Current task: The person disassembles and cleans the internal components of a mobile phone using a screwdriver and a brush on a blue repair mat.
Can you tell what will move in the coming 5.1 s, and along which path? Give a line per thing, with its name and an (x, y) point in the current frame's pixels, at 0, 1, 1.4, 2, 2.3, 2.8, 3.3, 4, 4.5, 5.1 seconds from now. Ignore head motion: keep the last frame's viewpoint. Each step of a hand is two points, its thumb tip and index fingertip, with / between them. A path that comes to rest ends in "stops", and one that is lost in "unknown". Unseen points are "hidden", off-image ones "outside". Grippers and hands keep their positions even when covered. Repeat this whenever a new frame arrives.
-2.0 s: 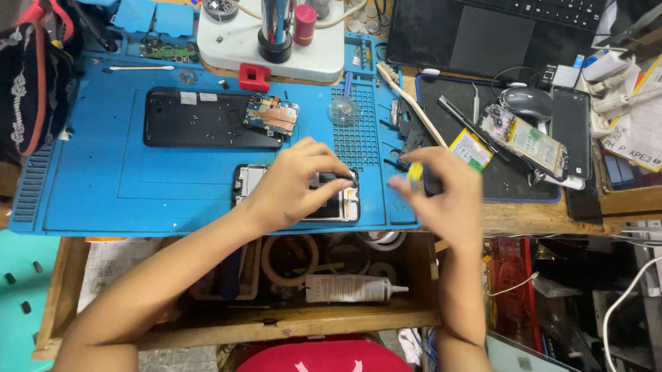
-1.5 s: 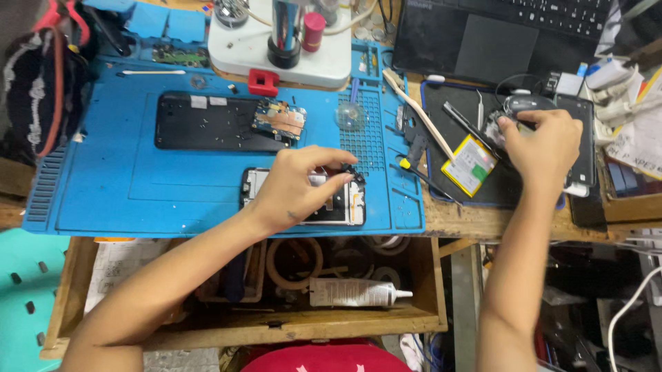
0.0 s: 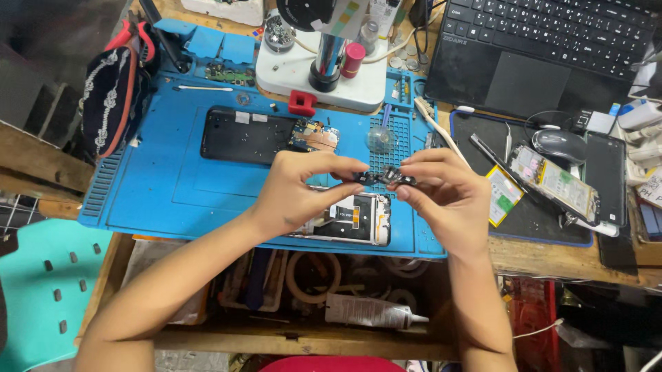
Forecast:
small blue-black circuit board: (364, 178) (363, 179) (365, 180) (368, 182) (368, 182) (369, 182) (370, 182) (375, 189) (378, 193) (401, 211)
small black circuit board: (398, 178) (390, 181) (387, 181) (390, 175) (383, 176) (385, 177) (386, 172) (531, 171) (530, 168) (529, 163)
left hand: (359, 191)/(363, 167) (356, 193)/(360, 166) (357, 194)/(362, 168) (359, 198)/(365, 171) (361, 199)/(366, 173) (362, 196)/(366, 172) (361, 196)/(367, 171) (363, 201)/(369, 178) (364, 204)/(370, 181) (365, 207)/(375, 188)
right hand: (400, 189)/(404, 168) (395, 196)/(401, 173) (393, 193)/(398, 171) (397, 185)/(400, 163) (388, 188)/(391, 165) (398, 180)/(390, 163) (400, 175)/(400, 160) (545, 174)/(542, 169) (513, 163)/(520, 154) (399, 222)/(405, 214)

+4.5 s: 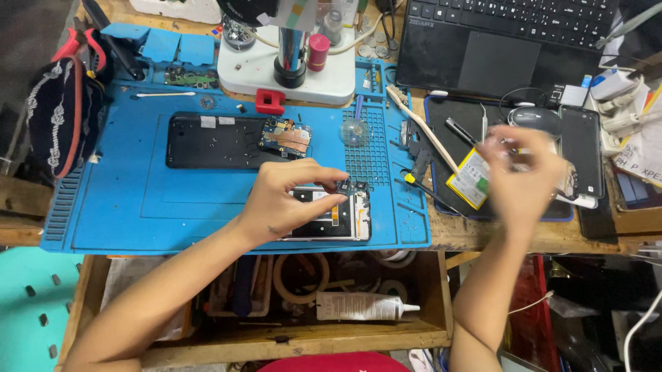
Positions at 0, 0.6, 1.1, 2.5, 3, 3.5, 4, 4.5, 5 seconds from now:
small blue-black circuit board: (352, 187) (378, 204) (360, 201) stops
left hand: (339, 200)/(342, 176) (341, 202)/(349, 182) (343, 213)/(345, 204) (346, 220)/(351, 206) (345, 221)/(350, 206) (346, 222)/(348, 207) (347, 219)/(361, 198) stops
right hand: (486, 145)/(492, 135) (377, 214)/(382, 206) (366, 218)/(369, 210) (365, 218)/(374, 201) (367, 223)/(371, 203) (367, 219)/(369, 203) (374, 220)/(367, 205) (393, 221)/(370, 207) (393, 219)/(367, 206)

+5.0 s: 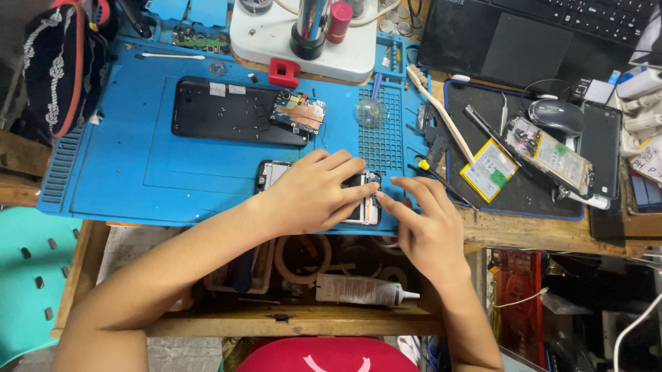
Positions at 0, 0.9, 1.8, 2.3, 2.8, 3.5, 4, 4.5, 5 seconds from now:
left hand: (353, 205)/(373, 185) (353, 204)/(372, 185) (351, 205)/(372, 184) (354, 206)/(372, 187) (351, 205)/(370, 187) (357, 198)/(373, 179) (341, 196)/(357, 165) (290, 175)/(299, 158) (285, 194)/(300, 163)
right hand: (405, 207)/(381, 192) (405, 209)/(377, 199) (410, 203)/(386, 182) (404, 201)/(386, 184) (402, 198)/(385, 181) (402, 196)/(385, 177) (409, 201)/(378, 180) (397, 178)/(367, 162) (378, 191)/(346, 171)

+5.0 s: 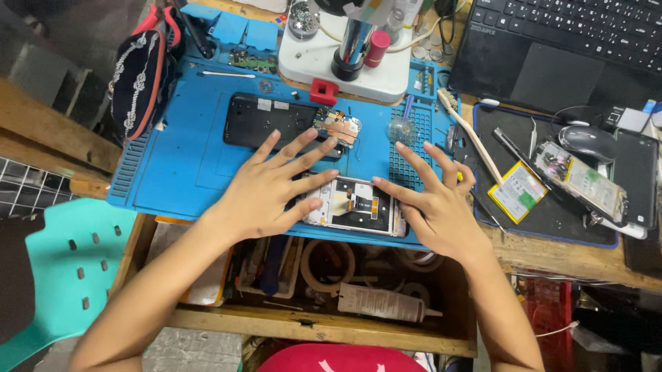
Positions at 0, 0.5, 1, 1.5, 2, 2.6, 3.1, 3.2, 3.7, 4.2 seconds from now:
yellow-capped black screwdriver: hidden (480, 196) (480, 196) (480, 196) (480, 196) (480, 196) (480, 196) (480, 196) (474, 186) (469, 178)
left hand: (319, 202)/(335, 174) (327, 232)/(352, 197) (324, 235)/(331, 200) (322, 236)/(334, 200) (325, 236)/(344, 198) (325, 236)/(343, 201) (326, 234)/(344, 200) (326, 232)/(344, 200) (325, 235)/(339, 203) (325, 227)/(346, 194)
right hand: (408, 206)/(378, 185) (400, 210)/(379, 182) (401, 209)/(380, 183) (380, 230)/(358, 200) (382, 223)/(358, 197) (383, 227)/(365, 195) (380, 236)/(363, 198) (375, 236)/(357, 201) (441, 201)/(441, 172) (488, 196)/(498, 193)

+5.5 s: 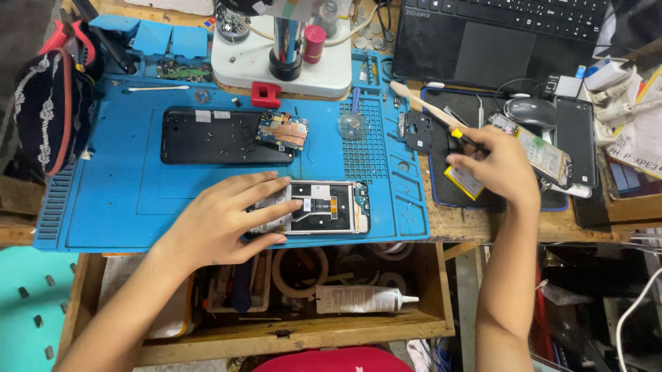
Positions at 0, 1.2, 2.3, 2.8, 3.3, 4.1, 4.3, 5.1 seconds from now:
yellow-capped black screwdriver: (472, 143) (478, 106) (463, 118) stops
cream toothbrush: (429, 107) (429, 107) (395, 186) (400, 146) (391, 164) (391, 174) (408, 148) (399, 170)
left hand: (279, 238)/(298, 202) (284, 241)/(287, 209) (337, 262)/(363, 217) (336, 257)/(357, 210) (332, 251)/(356, 211) stops
right hand: (449, 163)/(457, 130) (470, 111)/(473, 100) (390, 162)/(413, 172) (394, 127)/(423, 135) (390, 181)/(386, 163) (393, 193)/(388, 176) (398, 167)/(397, 145) (399, 195)/(394, 174)

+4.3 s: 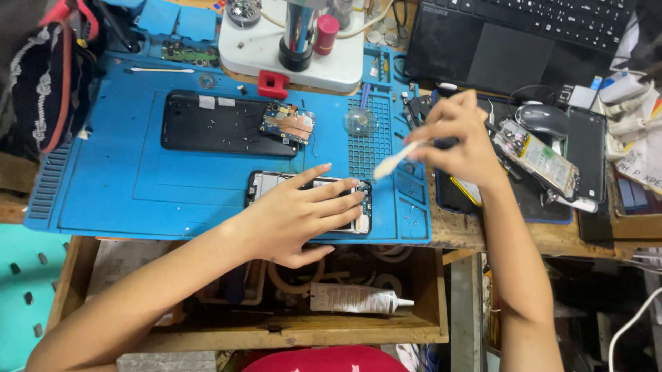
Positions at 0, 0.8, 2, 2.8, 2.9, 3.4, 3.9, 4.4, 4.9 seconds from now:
cream toothbrush: (418, 145) (407, 167) (402, 166) (415, 165) (406, 167) (415, 166) (418, 153) (408, 169) (420, 161)
right hand: (405, 163)/(405, 142) (404, 192)/(400, 170) (385, 143)/(396, 153) (395, 139)/(407, 153) (390, 145)/(412, 159) (395, 139)/(407, 157) (408, 124)/(418, 144) (393, 144)/(408, 161) (408, 130)/(420, 148)

